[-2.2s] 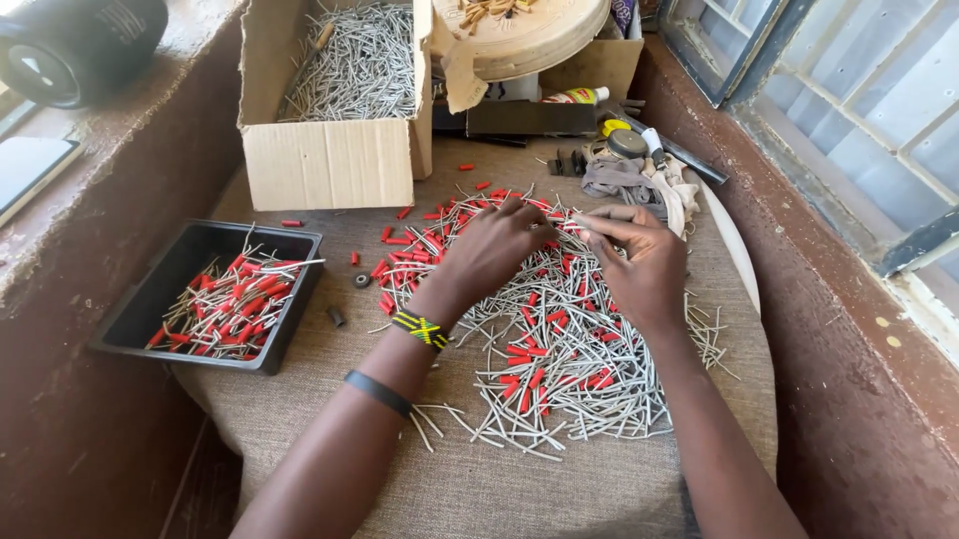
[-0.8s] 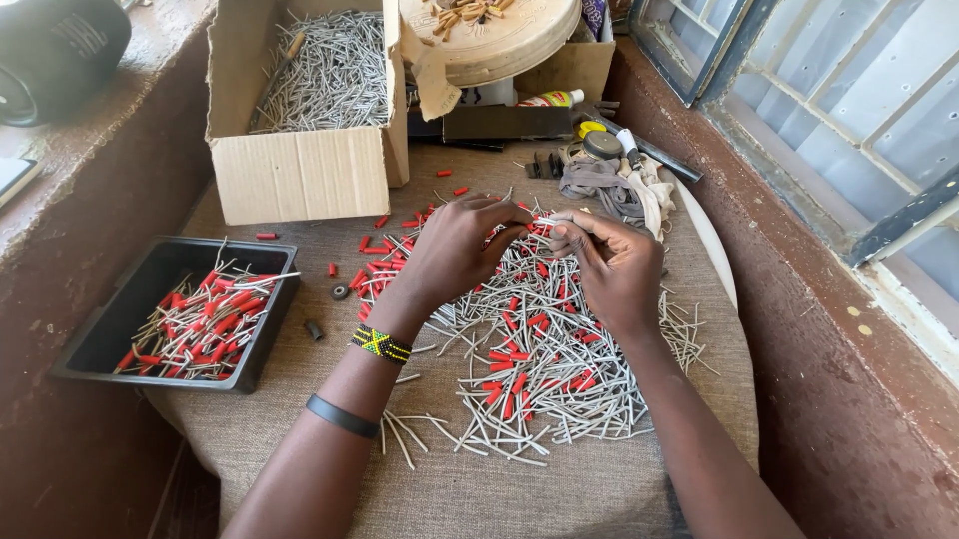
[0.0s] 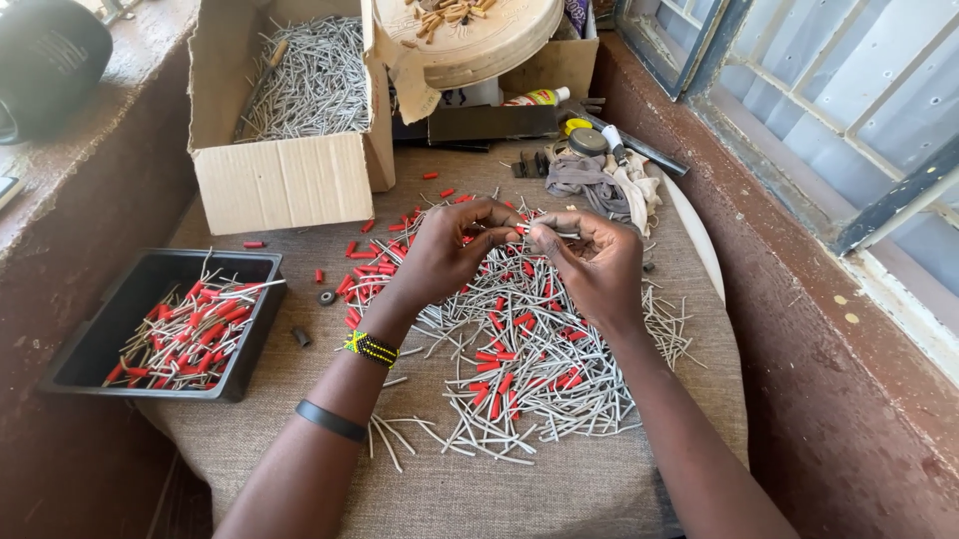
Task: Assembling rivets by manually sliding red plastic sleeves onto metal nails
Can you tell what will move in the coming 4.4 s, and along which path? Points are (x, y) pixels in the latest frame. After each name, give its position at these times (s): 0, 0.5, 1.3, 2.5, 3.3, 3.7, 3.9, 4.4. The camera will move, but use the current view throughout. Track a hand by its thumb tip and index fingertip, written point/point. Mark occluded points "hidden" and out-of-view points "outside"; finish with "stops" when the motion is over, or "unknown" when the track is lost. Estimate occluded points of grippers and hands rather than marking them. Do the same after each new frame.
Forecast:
red plastic sleeve: (520, 229) (518, 226) hidden (515, 217) (526, 225) (521, 229) (526, 225) (472, 178)
grey metal nail: (529, 226) (533, 226) (550, 207) (536, 215) (536, 221) (531, 226) (532, 225) (471, 192)
left hand: (518, 232)/(524, 226) (517, 230)/(521, 223) (502, 211)/(508, 203) (518, 221)/(517, 214) (526, 230)/(525, 231) (522, 239)/(515, 224) (528, 234)/(522, 224) (470, 179)/(482, 185)
right hand: (536, 227)/(537, 217) (550, 224)/(547, 217) (559, 214)/(558, 200) (558, 212)/(555, 206) (537, 222)/(534, 217) (537, 224)/(529, 208) (545, 229)/(529, 203) (472, 306)/(456, 295)

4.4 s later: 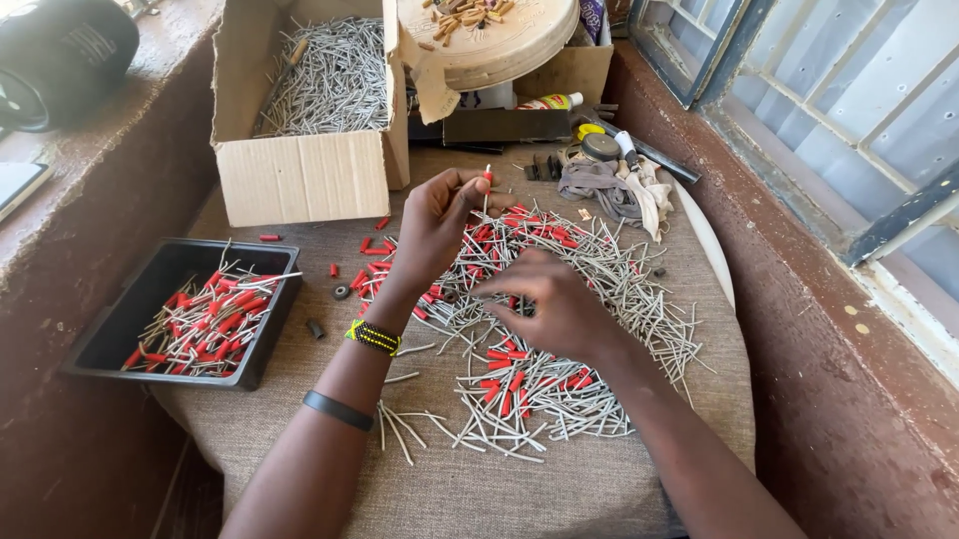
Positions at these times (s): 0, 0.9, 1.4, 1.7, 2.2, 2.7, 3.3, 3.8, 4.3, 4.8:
red plastic sleeve: (489, 178) (476, 181) (487, 187) (499, 193) (510, 196) (505, 188) (542, 202) (553, 216) stops
grey metal nail: (487, 192) (485, 196) (497, 200) (506, 203) (515, 204) (512, 196) (545, 198) (559, 214) stops
grey metal nail: hidden hidden (523, 223) (530, 217) (539, 219) (530, 217) (589, 216) (592, 217) (590, 220) (581, 212)
left hand: (487, 179)/(498, 185) (470, 167)/(471, 188) (483, 171)/(482, 192) (503, 178)/(499, 197) (512, 181)/(510, 201) (505, 178)/(512, 186) (541, 213)/(544, 201) (548, 218)/(554, 211) (553, 223)/(559, 218) (544, 226)/(550, 221)
right hand: (485, 304)/(470, 293) (485, 304)/(483, 295) (547, 242)/(551, 237) (554, 236)/(556, 233) (559, 233)/(562, 229) (541, 241)/(547, 228) (573, 216)/(573, 208) (579, 222)/(581, 217) (581, 218)/(578, 216) (580, 216)/(583, 196)

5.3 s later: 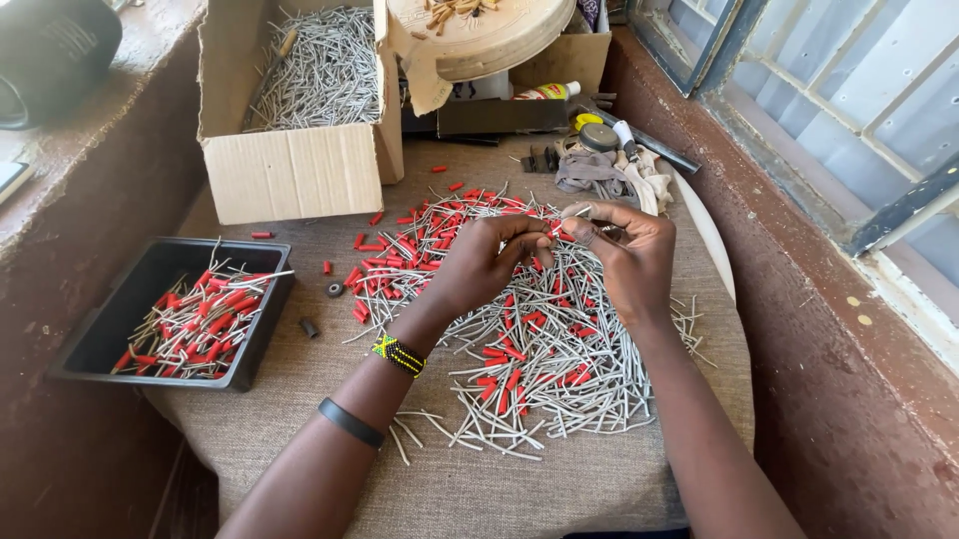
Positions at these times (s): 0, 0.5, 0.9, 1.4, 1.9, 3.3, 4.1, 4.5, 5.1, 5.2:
red plastic sleeve: (550, 232) (542, 221) (550, 224) (546, 221) (469, 168) hidden hidden hidden hidden hidden
grey metal nail: (569, 219) (565, 214) (566, 218) (564, 213) (586, 195) hidden hidden hidden hidden hidden
grey metal nail: hidden hidden hidden hidden hidden hidden (499, 204) (502, 213) (489, 267) (486, 276)
left hand: (541, 239)/(560, 233) (541, 227)/(546, 222) (548, 229)/(560, 226) (543, 224)/(558, 223) (472, 173)/(484, 165) (478, 264)/(476, 254) (459, 219)/(463, 219) (477, 238)/(472, 228) (421, 223)/(442, 211) (426, 227)/(446, 211)
right hand: (562, 219)/(566, 211) (561, 214)/(565, 209) (561, 221)/(558, 215) (572, 213)/(565, 212) (604, 203)/(587, 219) (500, 320)/(500, 274) (529, 207)/(520, 201) (522, 220)/(512, 210) (502, 273)/(501, 279) (498, 281)/(504, 281)

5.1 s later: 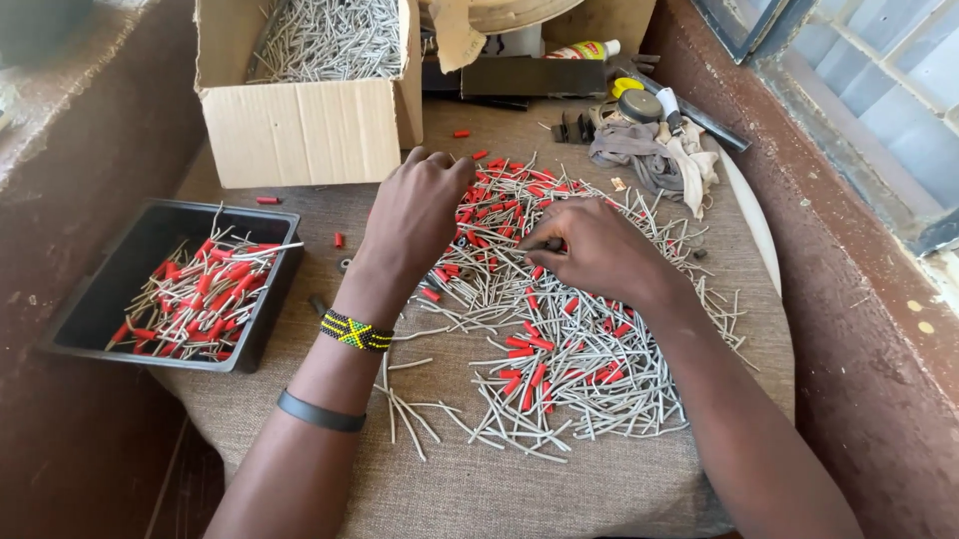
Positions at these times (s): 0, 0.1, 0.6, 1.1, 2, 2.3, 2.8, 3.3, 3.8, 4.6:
red plastic sleeve: hidden hidden (491, 184) (500, 186) (512, 177) (526, 184) (528, 180) (510, 159) (513, 167) (518, 181)
grey metal nail: (517, 250) (512, 259) (528, 191) (530, 180) (555, 167) (545, 182) (540, 174) (541, 157) (542, 168) (527, 181)
left hand: (442, 196)/(465, 183) (447, 200)/(470, 183) (470, 188)/(492, 180) (503, 190)/(495, 184) (523, 183)/(509, 169) (539, 192)/(528, 177) (537, 188)/(526, 177) (513, 165)/(507, 147) (519, 169)/(514, 154) (529, 184)/(523, 174)
right hand: (531, 258)/(529, 264) (526, 265)/(532, 266) (542, 203)/(519, 188) (546, 187)/(531, 181) (566, 170)/(562, 156) (553, 180)/(554, 159) (544, 174)/(538, 155) (564, 169)/(561, 150) (573, 165)/(566, 159) (561, 175)/(549, 176)

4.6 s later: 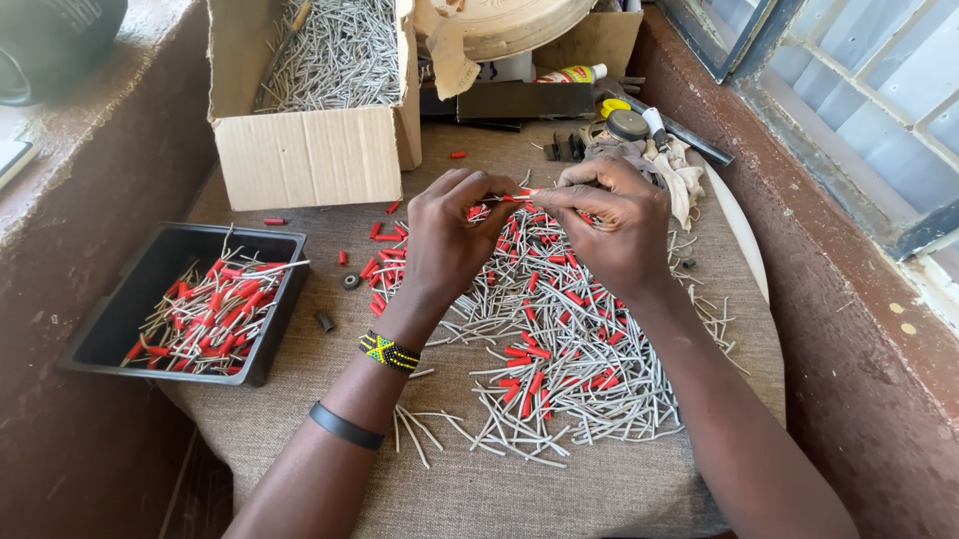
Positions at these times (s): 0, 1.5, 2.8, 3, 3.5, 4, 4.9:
red plastic sleeve: (509, 198) (493, 196) (488, 188) (469, 168) (177, 251) hidden hidden
grey metal nail: (518, 198) (490, 197) (490, 188) (481, 168) (193, 245) hidden hidden
left hand: (520, 200)/(514, 191) (529, 203)/(519, 189) (529, 202)/(516, 185) (505, 175)/(490, 163) (189, 253)/(191, 245) (423, 232)/(433, 225) (502, 212)/(494, 206)
right hand: (550, 192)/(538, 193) (540, 198)/(535, 193) (533, 193)/(523, 189) (610, 150)/(581, 159) (626, 144)/(593, 164) (597, 163)/(586, 160) (566, 217)/(560, 200)

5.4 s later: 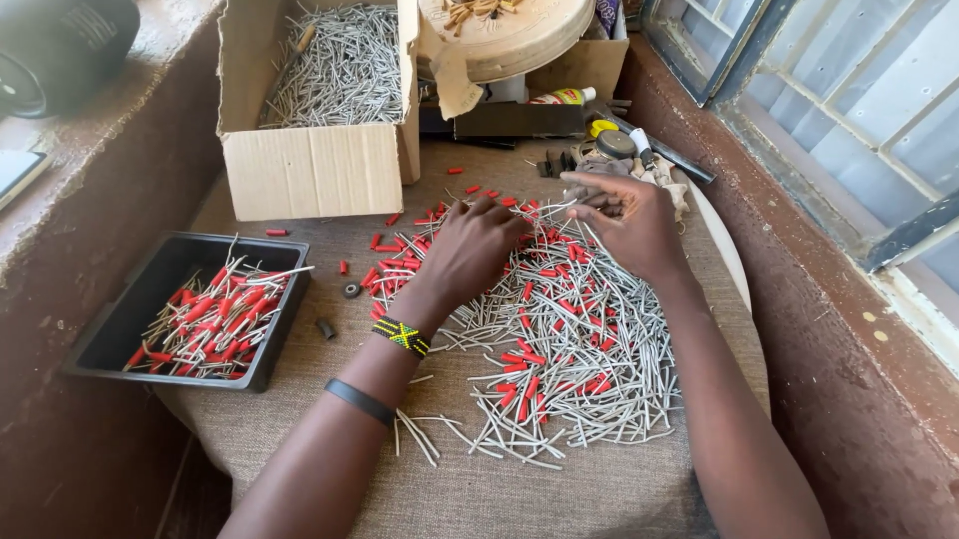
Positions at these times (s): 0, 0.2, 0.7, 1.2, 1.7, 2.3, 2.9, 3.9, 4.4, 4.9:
red plastic sleeve: hidden hidden hidden hidden hidden (514, 203) (512, 200) (522, 191) (500, 174) (501, 176)
grey metal nail: hidden hidden hidden hidden hidden (550, 226) (563, 184) (538, 196) (512, 172) (514, 175)
left hand: (509, 242)/(522, 237) (505, 246)/(513, 239) (526, 251)/(522, 234) (499, 213)/(514, 208) (510, 213)/(517, 206) (507, 217)/(510, 210) (514, 196)/(508, 186) (516, 189)/(516, 185) (492, 176)/(497, 174) (492, 176)/(500, 171)
right hand: (573, 213)/(569, 171) (574, 214)/(573, 163) (576, 206)/(573, 166) (594, 194)/(580, 164) (563, 220)/(548, 173) (544, 241)/(544, 225) (579, 192)/(563, 183) (551, 197)/(543, 177) (618, 169)/(569, 162) (573, 186)/(557, 177)

